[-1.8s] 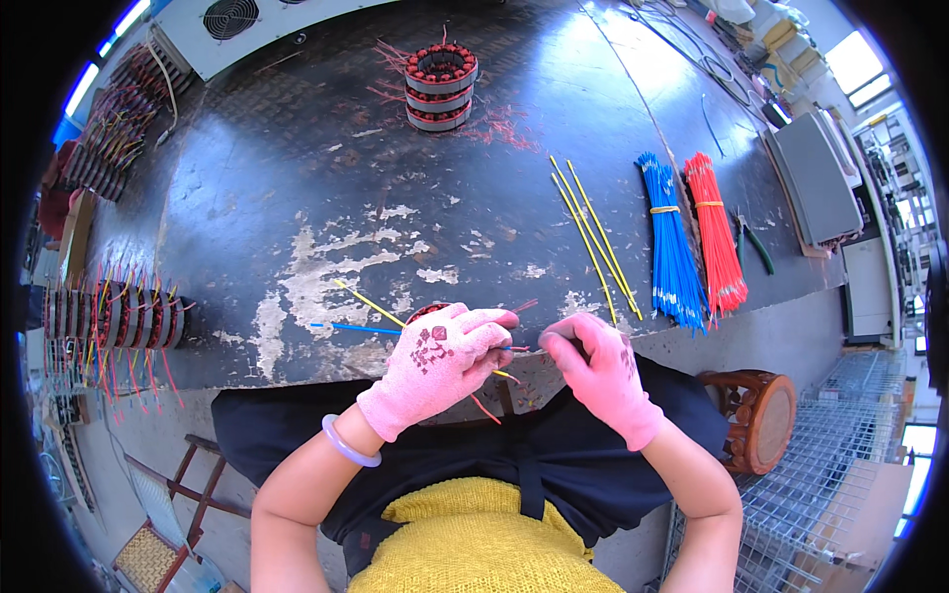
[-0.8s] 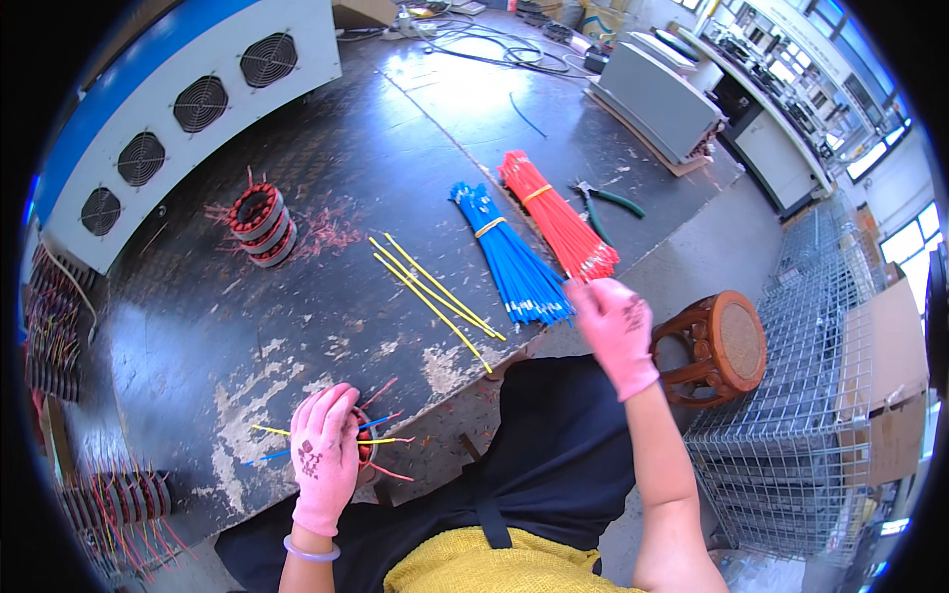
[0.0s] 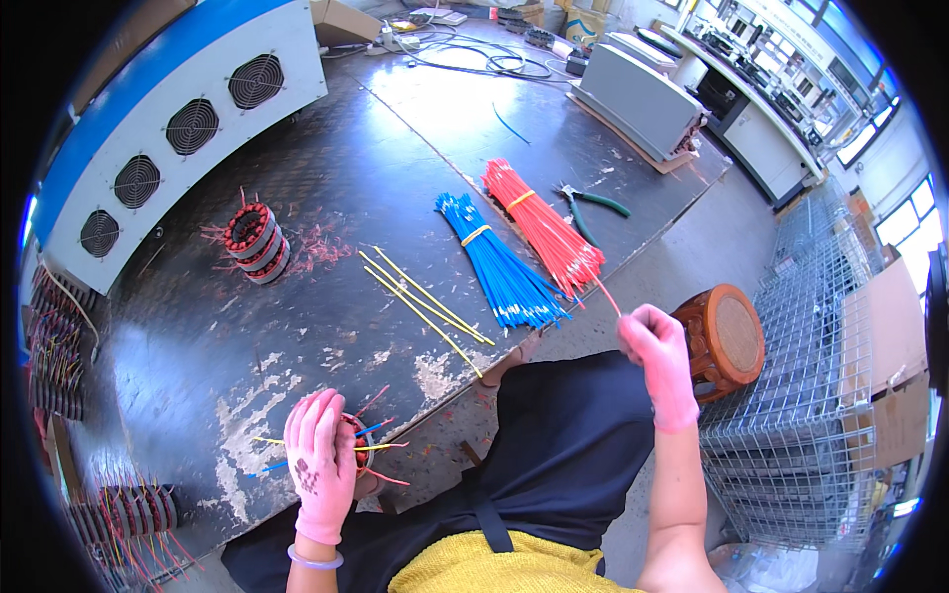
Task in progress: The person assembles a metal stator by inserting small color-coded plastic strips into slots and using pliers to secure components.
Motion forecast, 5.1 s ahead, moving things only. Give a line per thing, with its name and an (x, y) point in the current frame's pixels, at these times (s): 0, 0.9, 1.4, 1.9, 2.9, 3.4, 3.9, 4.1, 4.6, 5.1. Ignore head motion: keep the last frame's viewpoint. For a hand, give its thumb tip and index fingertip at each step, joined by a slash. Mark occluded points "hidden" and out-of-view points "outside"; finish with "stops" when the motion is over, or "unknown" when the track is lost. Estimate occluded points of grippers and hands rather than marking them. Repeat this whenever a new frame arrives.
metal stator with red coils: (346, 445) (355, 445) (344, 447) (348, 443) (330, 431) stops
red wire strip: (607, 295) (310, 479) (294, 457) stops
left hand: (346, 429)/(337, 401) (348, 418)/(343, 391) (365, 425)/(361, 413) (375, 424)/(365, 412) (378, 427)/(373, 417) (386, 429)/(375, 420) (382, 430)/(376, 420) (382, 429)/(377, 420) (385, 429)/(375, 421) (375, 433)/(373, 426)
right hand: (612, 325)/(615, 339) (370, 414)/(370, 407) (393, 411)/(380, 402) (388, 407)/(380, 397) (399, 423)/(405, 429) (393, 411)/(395, 399) (401, 418)/(404, 429) (397, 420)/(395, 408) (398, 413)/(397, 399) (459, 421)/(475, 412)

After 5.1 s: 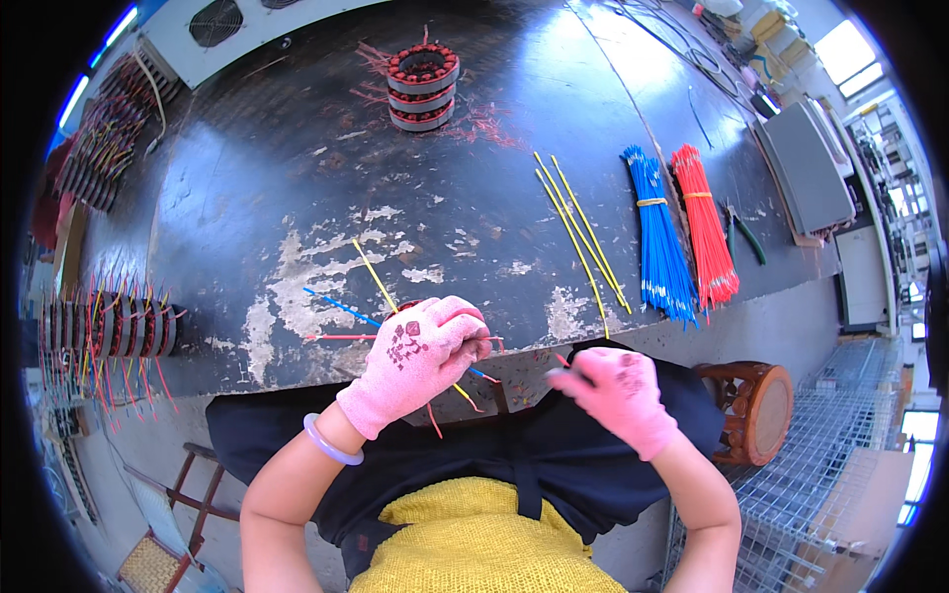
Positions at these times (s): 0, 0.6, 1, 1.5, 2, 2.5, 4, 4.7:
metal stator with red coils: (415, 323) (414, 322) (415, 322) (418, 322) (415, 323) (421, 342) (387, 307) (388, 306)
red wire strip: (372, 338) (371, 338) (373, 336) (376, 334) (373, 335) (401, 345) (389, 301) (388, 302)
green-handled cutting pliers: (738, 228) (738, 228) (738, 228) (738, 228) (738, 228) (738, 228) (543, 330) (483, 323)
left hand: (473, 345)/(479, 338) (472, 351)/(479, 341) (473, 349)/(479, 339) (475, 350)/(480, 342) (479, 350)/(478, 338) (419, 388)/(440, 306) (389, 360)/(397, 259) (389, 358)/(398, 257)
right hand: (557, 370)/(576, 368) (501, 342)/(510, 341) (499, 339)/(494, 359) (504, 358)/(502, 352) (512, 360)/(488, 334) (510, 351)/(474, 333) (564, 336)/(520, 353) (499, 331)/(480, 360)

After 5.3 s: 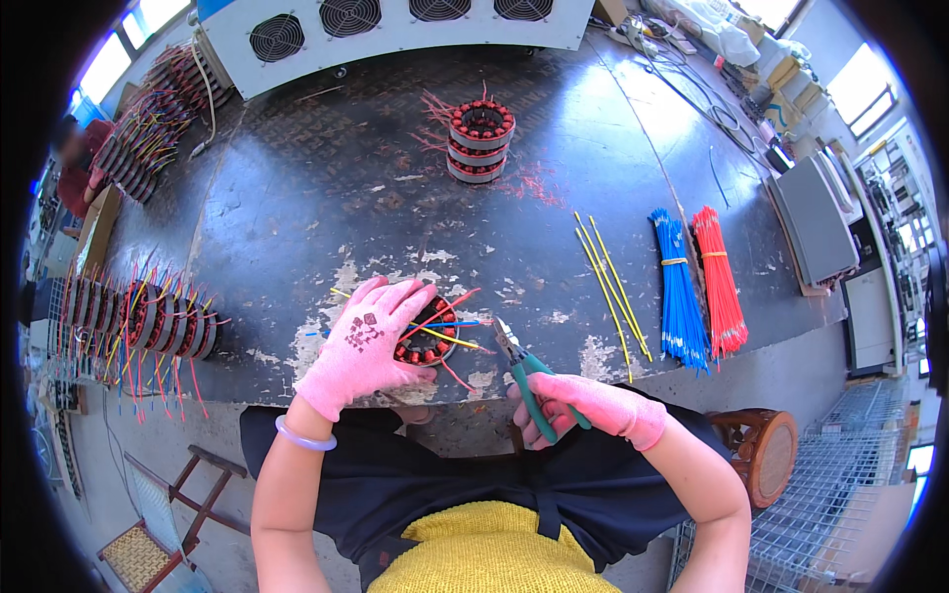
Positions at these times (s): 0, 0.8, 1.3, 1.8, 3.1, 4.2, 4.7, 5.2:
metal stator with red coils: (423, 331) (428, 331) (427, 334) (425, 335) (430, 331) (371, 319) (348, 319) (346, 321)
red wire strip: (420, 328) (417, 330) (416, 334) (416, 334) (409, 342) (379, 337) (370, 334) (372, 337)
green-handled cutting pliers: (523, 365) (538, 352) (524, 371) (515, 355) (514, 354) (574, 288) (581, 279) (765, 276)
left hand: (427, 378)/(431, 288) (432, 376)/(420, 286) (435, 376)/(424, 290) (437, 378)/(421, 291) (445, 364)/(404, 287) (406, 355)/(369, 277) (395, 353)/(357, 278) (391, 354)/(359, 281)
right hand: (531, 374)/(512, 401) (544, 362)/(519, 390) (537, 378)/(508, 408) (523, 360)/(503, 392) (518, 360)/(506, 391) (577, 312)/(591, 251) (583, 312)/(585, 253) (743, 287)/(766, 276)

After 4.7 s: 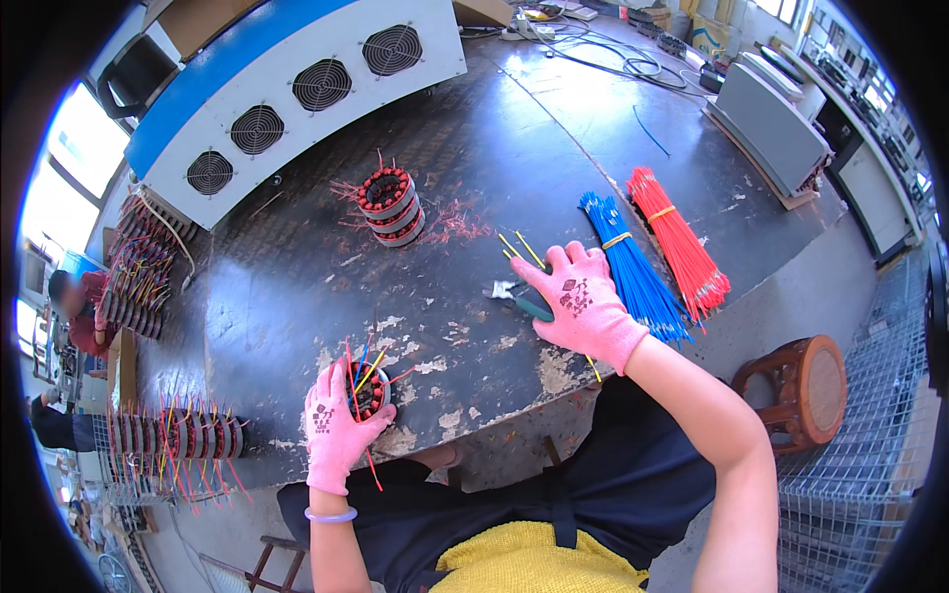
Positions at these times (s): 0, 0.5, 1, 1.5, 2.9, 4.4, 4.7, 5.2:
metal stator with red coils: (365, 390) (364, 391) (371, 396) (372, 416) (234, 431) stops
red wire strip: (356, 403) (358, 406) (359, 408) (336, 428) (153, 470) hidden hidden hidden
green-handled cutting pliers: (523, 296) (733, 211) (729, 233) stops
metal stator with red coils: (387, 194) (387, 194) (387, 194) (387, 194) (387, 194) (449, 413) (449, 422) (449, 422)
yellow wire strip: (558, 307) (558, 307) (558, 307) (558, 307) (558, 307) (562, 331) (435, 396) (414, 421)
left hand: (389, 412)/(338, 359) (387, 414)/(340, 361) (389, 423)/(339, 364) (374, 441)/(321, 388) (240, 416)/(207, 386) (446, 445)/(456, 427) (481, 460)/(491, 446) (451, 396)/(453, 375)
right hand: (543, 324)/(526, 268) (716, 232)/(739, 209) (488, 469)/(445, 422) (441, 390)/(406, 351) (411, 301)/(398, 263) (607, 387)/(594, 411) (522, 498)/(533, 493) (506, 333)/(493, 303)

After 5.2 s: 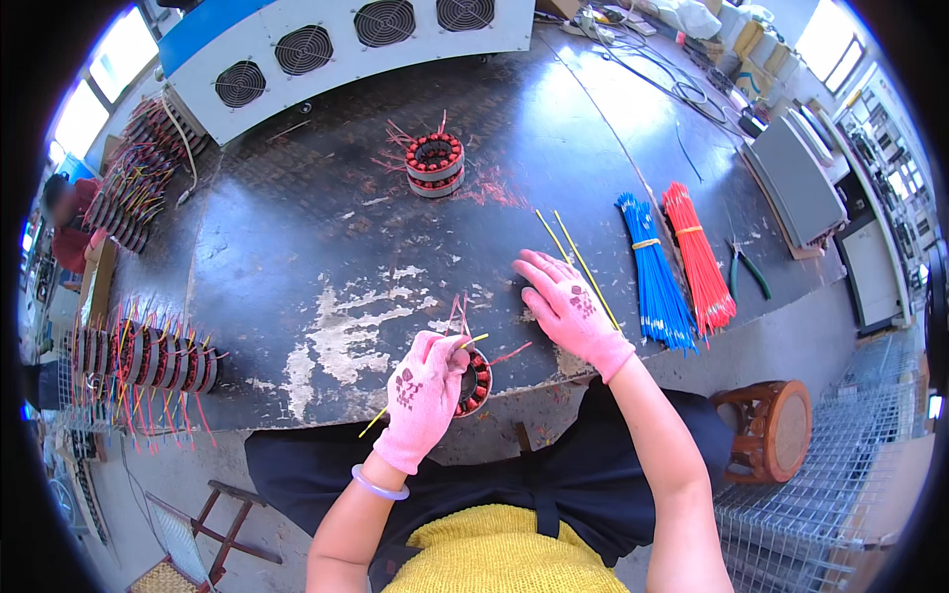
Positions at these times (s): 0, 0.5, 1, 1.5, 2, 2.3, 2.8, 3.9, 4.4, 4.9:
metal stator with red coils: (463, 381) (463, 381) (463, 381) (463, 381) (463, 381) (463, 381) (446, 396) (431, 379) stops
left hand: (458, 362)/(467, 339) (445, 359)/(450, 340) (454, 363)/(463, 341) (461, 360)/(461, 344) (460, 361)/(461, 344) (460, 359)/(462, 340) (463, 374)/(469, 356) (484, 379)/(484, 368) stops
right hand: (524, 308)/(517, 276) (495, 411)/(498, 402) (461, 351)/(464, 364) (496, 360)/(486, 359) (518, 358)/(516, 345) (476, 372)/(472, 359) (504, 374)/(501, 363) (509, 380)/(513, 344) (505, 383)/(504, 379) (495, 368)/(508, 367)

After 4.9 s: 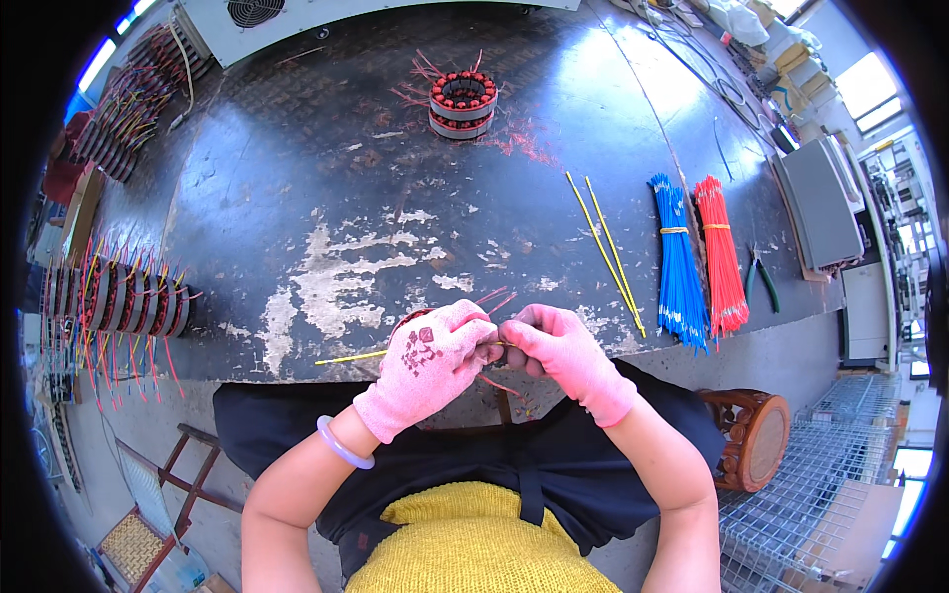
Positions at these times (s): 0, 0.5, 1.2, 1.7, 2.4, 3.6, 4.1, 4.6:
metal stator with red coils: (427, 339) (426, 339) (425, 339) (420, 337) (431, 340) (431, 341) (447, 361) (438, 363)
left hand: (483, 350)/(492, 336) (481, 350)/(492, 339) (483, 354)/(492, 343) (479, 351)/(486, 342) (487, 359)/(495, 349) (497, 361)/(495, 350) (444, 333)/(460, 316) (450, 337)/(460, 300)
right hand: (502, 337)/(515, 336) (506, 350)/(503, 343) (510, 344)/(524, 330) (565, 368)/(581, 377) (522, 351)/(536, 343) (523, 368)/(518, 342) (520, 374)/(489, 352) (676, 338)/(675, 356)

